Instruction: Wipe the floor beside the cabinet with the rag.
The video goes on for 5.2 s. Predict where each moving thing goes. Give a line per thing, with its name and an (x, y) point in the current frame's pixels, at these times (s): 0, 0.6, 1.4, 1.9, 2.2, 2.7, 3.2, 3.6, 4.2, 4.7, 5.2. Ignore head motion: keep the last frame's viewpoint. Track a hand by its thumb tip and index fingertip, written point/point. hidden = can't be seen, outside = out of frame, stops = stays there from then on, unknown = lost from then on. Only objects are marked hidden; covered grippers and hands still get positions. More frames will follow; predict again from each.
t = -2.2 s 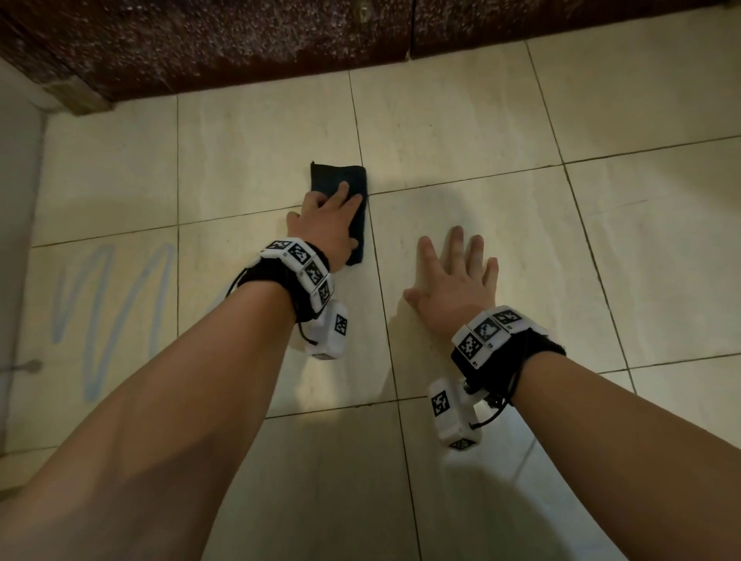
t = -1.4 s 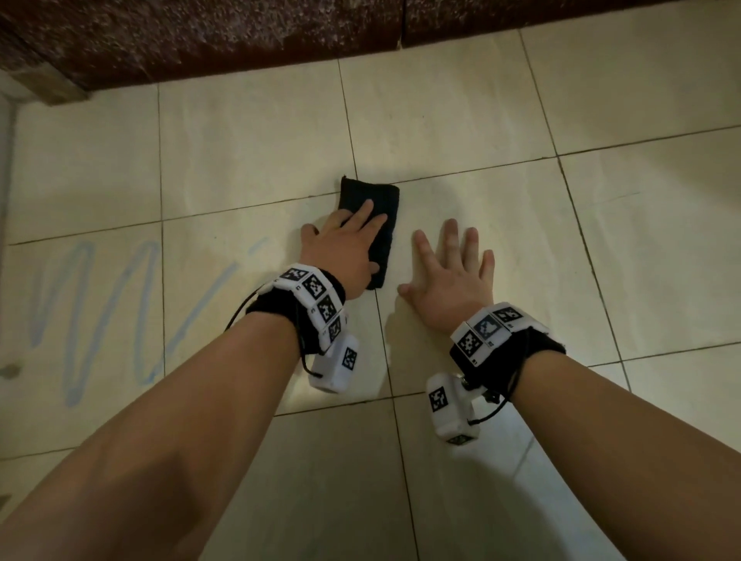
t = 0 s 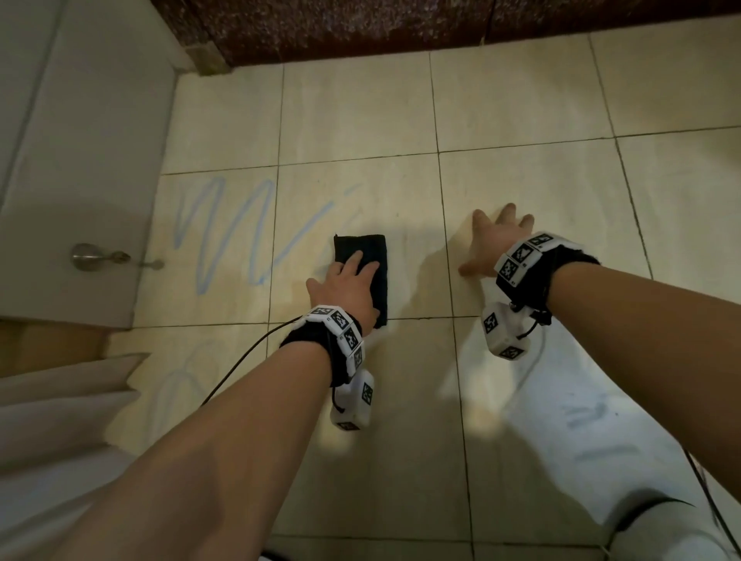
dark folded rag: (361, 273) (315, 245) (356, 190) (366, 259) (325, 272) (292, 253) (288, 227) (308, 274) (397, 268) (406, 252) (318, 270)
left hand: (376, 309)/(374, 259) (323, 280)/(326, 232) (374, 226)/(369, 183) (370, 297)/(378, 249) (331, 309)/(335, 260) (291, 288)/(298, 240) (301, 265)/(296, 218) (321, 313)/(316, 262) (407, 307)/(410, 259) (404, 291)/(415, 244) (316, 308)/(326, 263)
right hand: (460, 271)/(480, 219) (460, 273)/(478, 218) (450, 263)/(467, 204) (452, 262)/(470, 211) (421, 270)/(431, 228) (421, 271)/(430, 219) (421, 272)/(427, 216) (425, 274)/(433, 221) (456, 277)/(453, 236) (458, 277)/(451, 225) (458, 277)/(452, 227)

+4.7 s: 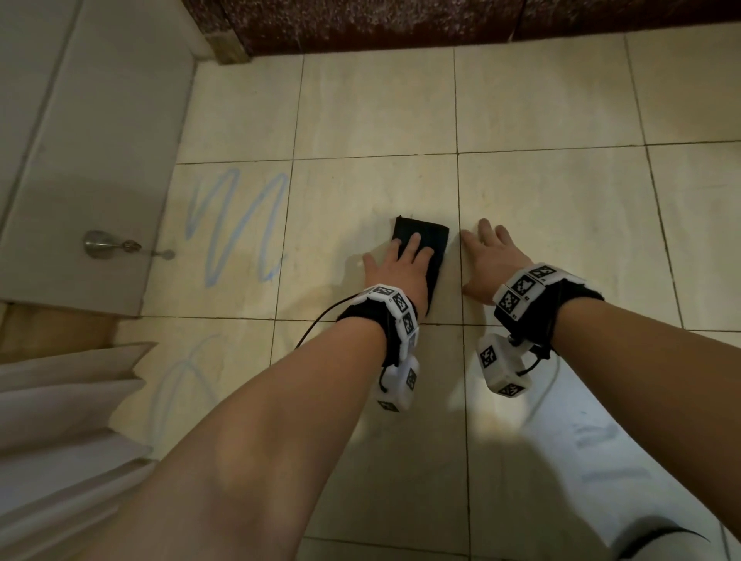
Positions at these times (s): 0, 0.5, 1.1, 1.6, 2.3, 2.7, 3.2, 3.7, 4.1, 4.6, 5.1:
dark folded rag: (418, 256) (328, 269) (310, 270) (283, 277) (272, 258) (281, 220) (295, 169) (267, 202) (236, 253) (221, 278) (225, 221)
left hand: (414, 295)/(427, 247) (323, 307)/(336, 262) (300, 315)/(320, 274) (270, 325)/(295, 274) (263, 303)/(282, 253) (273, 260)/(290, 216) (290, 202)/(302, 165) (273, 237)/(274, 197) (250, 287)/(244, 246) (226, 311)/(227, 268) (228, 252)/(234, 214)
right hand: (470, 283)/(465, 230) (470, 284)/(466, 232) (474, 282)/(463, 243) (420, 278)/(406, 239) (400, 259)/(405, 212) (400, 261)/(398, 208) (399, 261)/(396, 204) (398, 261)/(393, 203) (400, 261)/(394, 212) (358, 262)/(355, 219) (350, 257)/(347, 208)

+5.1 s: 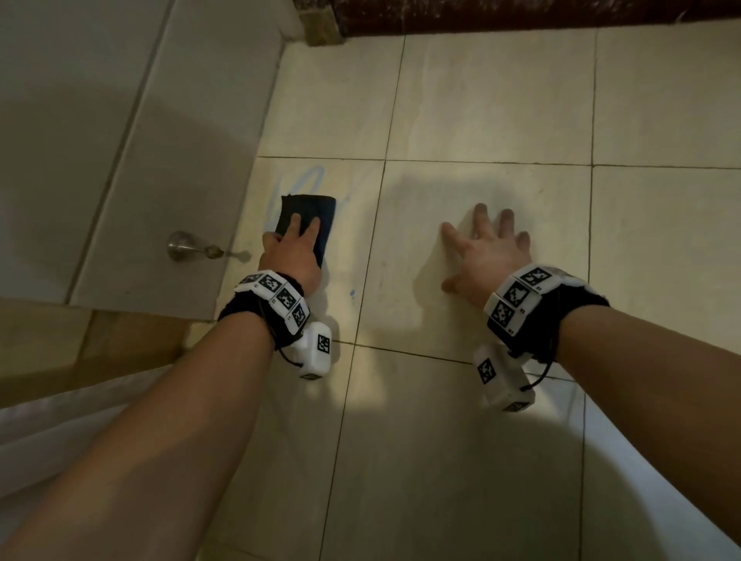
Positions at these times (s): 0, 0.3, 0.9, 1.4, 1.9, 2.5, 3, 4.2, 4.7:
dark folded rag: (304, 226) (326, 183) (344, 269) (344, 299) (348, 234) (329, 175) (264, 209) (255, 236) (273, 212)
left hand: (305, 260)/(314, 218) (326, 219)/(336, 177) (353, 312)/(358, 259) (355, 338)/(357, 284) (360, 268)/(360, 221) (343, 207)/(340, 163) (284, 242)/(268, 203) (280, 265)/(261, 228) (293, 240)/(282, 204)
right hand: (444, 282)/(446, 223) (446, 281)/(444, 219) (446, 288)/(447, 225) (457, 297)/(455, 235) (454, 294)/(442, 226) (446, 292)/(436, 214) (449, 294)/(435, 214) (447, 290)/(445, 217) (447, 291)/(444, 215)

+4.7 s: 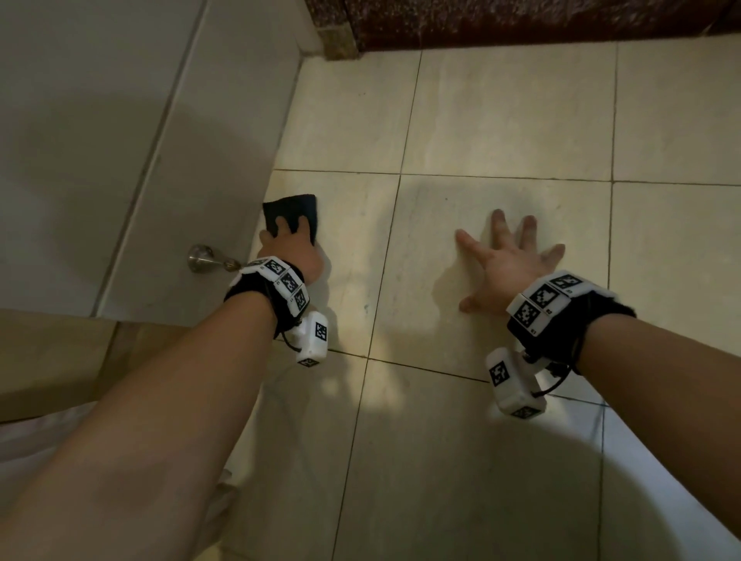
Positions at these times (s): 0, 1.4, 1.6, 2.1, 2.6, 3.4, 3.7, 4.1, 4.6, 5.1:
dark folded rag: (291, 224) (278, 306) (278, 306) (253, 290) (274, 232) (408, 213) (323, 190) (280, 220) (315, 276) (358, 302)
left hand: (310, 252)/(299, 217) (290, 341)/(285, 295) (286, 350)/(291, 299) (260, 329)/(259, 283) (286, 264)/(282, 226) (409, 259)/(420, 209) (332, 223)/(332, 187) (297, 256)/(286, 218) (328, 320)/(329, 272) (371, 349)/(376, 295)
right hand: (462, 306)/(460, 230) (462, 307)/(468, 243) (462, 307)/(467, 243) (462, 306)/(469, 240) (461, 303)/(468, 236) (458, 302)/(466, 234) (459, 302)/(468, 235) (460, 303)/(467, 235) (462, 304)/(469, 243) (482, 324)/(474, 274)

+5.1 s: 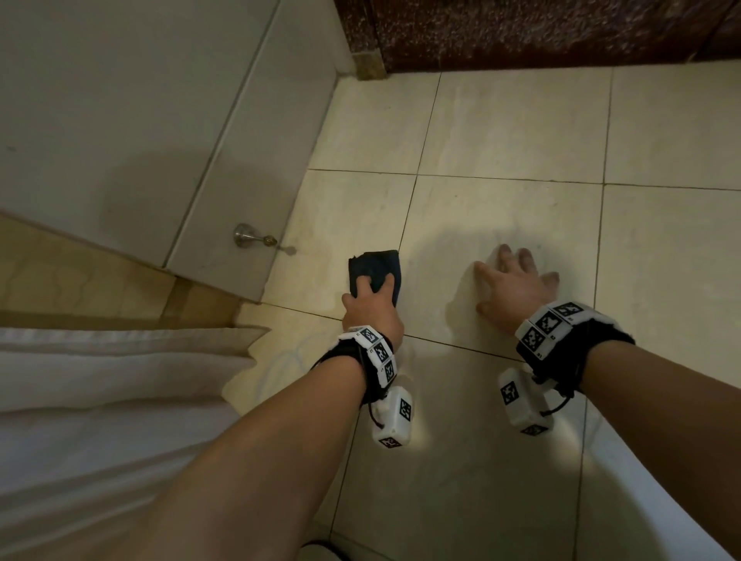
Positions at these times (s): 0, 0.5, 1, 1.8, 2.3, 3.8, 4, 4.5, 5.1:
dark folded rag: (374, 279) (360, 344) (305, 367) (259, 443) (314, 481) (319, 464) (319, 463) (321, 437) (308, 440)
left hand: (382, 320)/(389, 275) (367, 383)/(365, 334) (309, 401)/(311, 357) (261, 482)/(267, 434) (302, 500)/(305, 456) (318, 501)/(334, 452) (323, 499)/(335, 450) (328, 473)/(338, 424) (316, 473)/(325, 425)
right hand: (482, 302)/(477, 260) (445, 335)/(435, 295) (417, 385)/(415, 344) (412, 493)/(415, 446) (432, 513)/(435, 462) (424, 493)/(441, 433) (423, 493)/(442, 433) (407, 476)/(419, 420) (409, 476)/(416, 410)

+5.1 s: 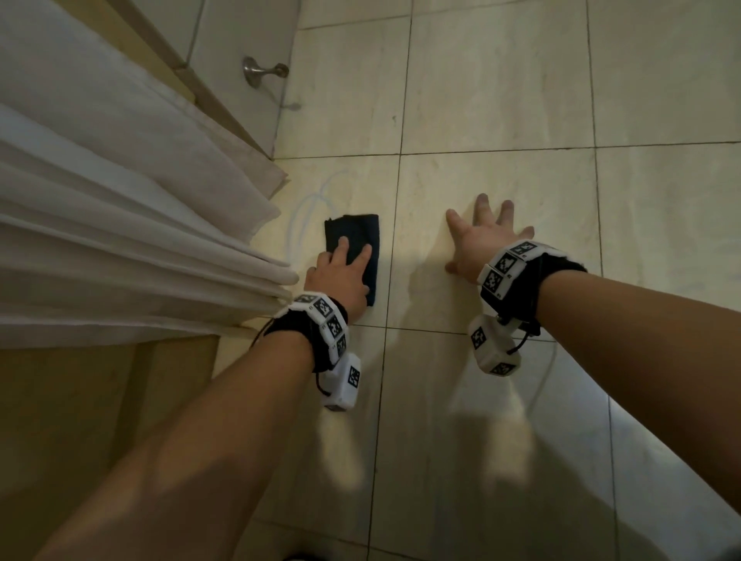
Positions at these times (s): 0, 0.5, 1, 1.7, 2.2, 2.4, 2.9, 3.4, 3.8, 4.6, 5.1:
dark folded rag: (352, 256) (358, 270) (283, 257) (294, 261) (382, 256) (385, 241) (349, 198) (263, 220) (308, 225) (387, 173) (271, 182)
left hand: (365, 283)/(366, 241) (364, 307)/(368, 256) (298, 294)/(291, 247) (302, 296)/(305, 253) (380, 297)/(394, 250) (381, 281)/(395, 235) (348, 236)/(358, 192) (273, 253)/(268, 216) (318, 256)/(318, 218) (386, 212)/(394, 167) (283, 215)/(277, 177)

